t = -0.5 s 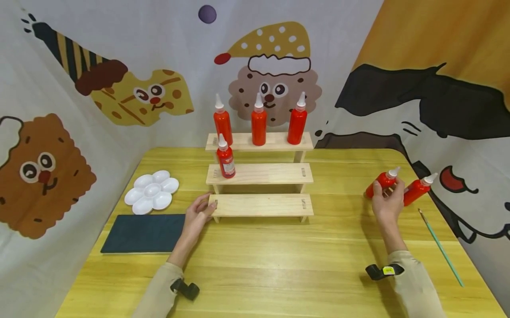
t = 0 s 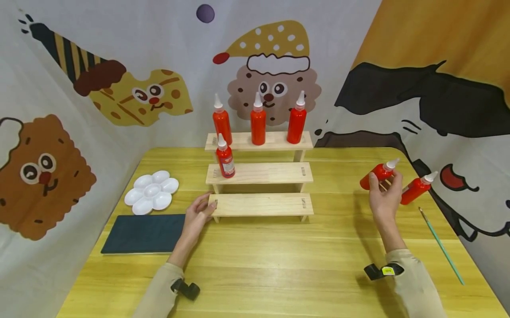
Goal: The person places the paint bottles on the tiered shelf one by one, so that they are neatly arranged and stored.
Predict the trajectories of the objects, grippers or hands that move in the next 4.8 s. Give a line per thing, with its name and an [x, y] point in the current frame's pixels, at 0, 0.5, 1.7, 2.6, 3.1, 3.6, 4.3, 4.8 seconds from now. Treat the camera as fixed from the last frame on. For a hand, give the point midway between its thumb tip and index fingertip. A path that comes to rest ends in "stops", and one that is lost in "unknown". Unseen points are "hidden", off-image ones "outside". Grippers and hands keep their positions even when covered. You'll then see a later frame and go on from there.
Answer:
red paint bottle with white nozzle: [378, 175] [365, 161] [299, 149] [259, 159] stops
right hand: [384, 169] [369, 155] [301, 142] [256, 154] [267, 153] [303, 148] [357, 148] [413, 151]

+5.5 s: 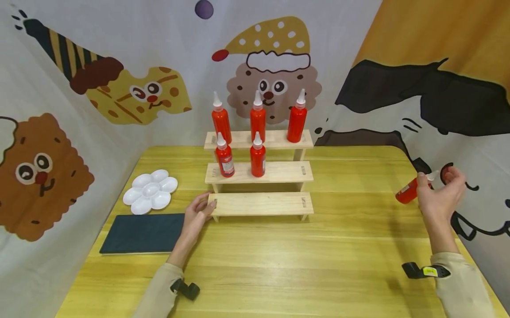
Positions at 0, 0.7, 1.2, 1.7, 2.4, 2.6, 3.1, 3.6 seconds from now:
red paint bottle with white nozzle: [414, 187] [415, 187] [413, 189] [406, 181] [381, 167] [373, 163] [351, 156] [316, 156]
right hand: [440, 170] [425, 178] [421, 186] [412, 175] [385, 161] [376, 157] [350, 150] [314, 151]

